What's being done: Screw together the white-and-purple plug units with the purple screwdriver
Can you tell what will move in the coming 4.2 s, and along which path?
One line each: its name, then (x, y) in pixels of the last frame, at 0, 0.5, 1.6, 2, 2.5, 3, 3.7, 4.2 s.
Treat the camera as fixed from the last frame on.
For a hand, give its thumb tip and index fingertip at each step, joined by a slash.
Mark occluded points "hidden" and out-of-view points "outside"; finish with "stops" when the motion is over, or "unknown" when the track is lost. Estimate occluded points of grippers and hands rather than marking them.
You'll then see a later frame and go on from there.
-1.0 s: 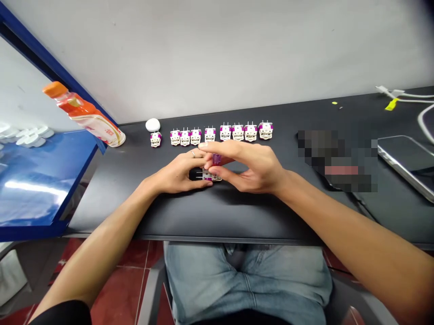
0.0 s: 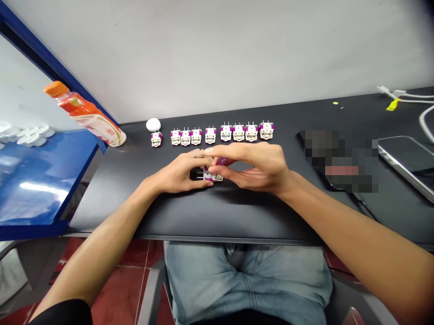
purple screwdriver: (221, 162) (216, 159) (228, 148) (226, 150) (225, 149) (225, 150) (224, 144) (227, 141)
white-and-purple plug unit: (213, 176) (212, 175) (164, 165) (163, 152) (162, 137) stops
white-and-purple plug unit: (176, 137) (176, 137) (176, 137) (176, 137) (176, 137) (175, 137) (179, 170) (196, 180)
left hand: (213, 183)/(210, 178) (213, 182)/(212, 176) (176, 177)/(174, 161) (170, 159)/(171, 143) (164, 144)/(164, 125) (172, 146)/(177, 131) (182, 180)/(185, 160) (197, 188)/(191, 176)
right hand: (212, 166)/(202, 156) (215, 165)/(199, 155) (219, 153)/(217, 137) (218, 155)/(213, 140) (218, 153)/(212, 140) (218, 154)/(211, 142) (221, 153)/(209, 139) (217, 149)/(220, 142)

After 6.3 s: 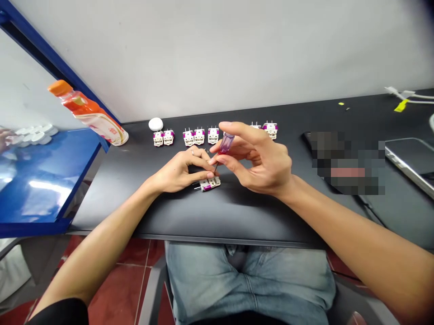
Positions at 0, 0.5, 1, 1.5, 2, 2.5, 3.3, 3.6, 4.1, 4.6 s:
purple screwdriver: (224, 147) (219, 153) (214, 154) (212, 154) (214, 160) (213, 158) (219, 156) (215, 159) (211, 153) (212, 159)
left hand: (218, 177)/(216, 179) (215, 177)/(212, 180) (212, 178)/(211, 179) (208, 189)/(209, 180) stops
right hand: (221, 160)/(220, 127) (219, 162)/(213, 135) (217, 162)/(202, 140) (211, 156)/(197, 151) (206, 159)/(209, 159) (204, 159)/(196, 157) (218, 143)/(208, 143) (212, 149)/(203, 147) (210, 157)/(187, 146) (204, 165)/(188, 152)

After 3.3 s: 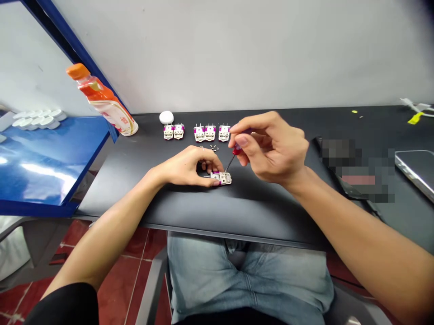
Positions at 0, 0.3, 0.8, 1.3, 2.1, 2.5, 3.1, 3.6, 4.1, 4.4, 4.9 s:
purple screwdriver: (237, 150) (232, 153) (229, 146) (230, 153) (227, 151) (227, 150) (236, 155) (235, 152) (233, 156) (231, 157) (229, 150)
left hand: (218, 184)/(223, 176) (218, 184)/(221, 176) (218, 185)/(220, 175) (218, 184)/(219, 176) (217, 182)/(218, 176) (218, 183)/(217, 175) (218, 184)/(216, 177) (218, 183)/(220, 175) (219, 184)/(214, 177) (218, 183)/(211, 176) (218, 184)/(217, 176)
right hand: (238, 137)/(227, 136) (231, 143)/(220, 141) (226, 151)/(206, 138) (221, 158)/(206, 144) (221, 158)/(208, 145) (223, 155)/(207, 143) (219, 163)/(212, 148) (224, 156)/(210, 144) (219, 165)/(208, 152) (216, 165)/(207, 148) (225, 158)/(206, 140)

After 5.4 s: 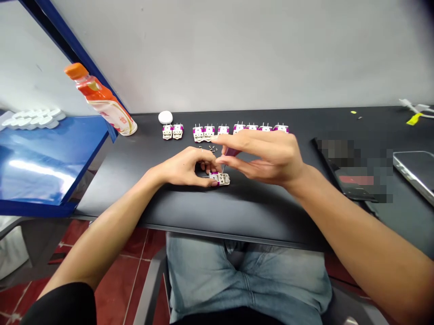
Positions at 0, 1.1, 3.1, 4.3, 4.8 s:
purple screwdriver: (229, 153) (236, 137) (229, 146) (224, 151) (225, 151)
left hand: (216, 184)/(219, 176) (208, 148)/(204, 149) (226, 181)/(224, 181) (213, 179)/(214, 172) (213, 179)/(217, 172)
right hand: (220, 159)/(206, 148) (227, 135)/(229, 133) (230, 152)/(211, 135) (224, 155)/(207, 146) (224, 155)/(206, 147)

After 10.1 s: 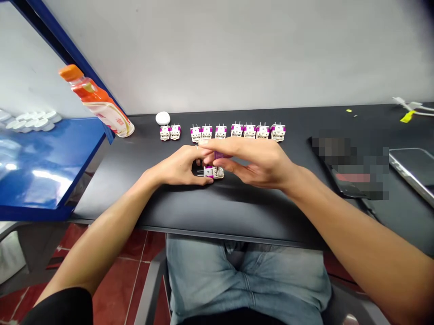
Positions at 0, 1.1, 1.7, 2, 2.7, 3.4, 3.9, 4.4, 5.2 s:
purple screwdriver: (219, 155) (225, 157) (225, 156) (227, 156) (223, 156) (223, 159) (217, 163) (232, 145) (228, 151)
white-and-purple plug unit: (214, 172) (214, 172) (214, 172) (214, 172) (214, 173) (214, 173) (213, 173) (207, 173) (175, 161)
right hand: (217, 163)/(200, 149) (217, 161)/(204, 148) (218, 159)/(203, 148) (217, 161)/(201, 146) (216, 166)/(200, 147) (212, 164)/(204, 155) (216, 167)/(200, 159) (223, 153)/(210, 132) (221, 155)/(206, 144)

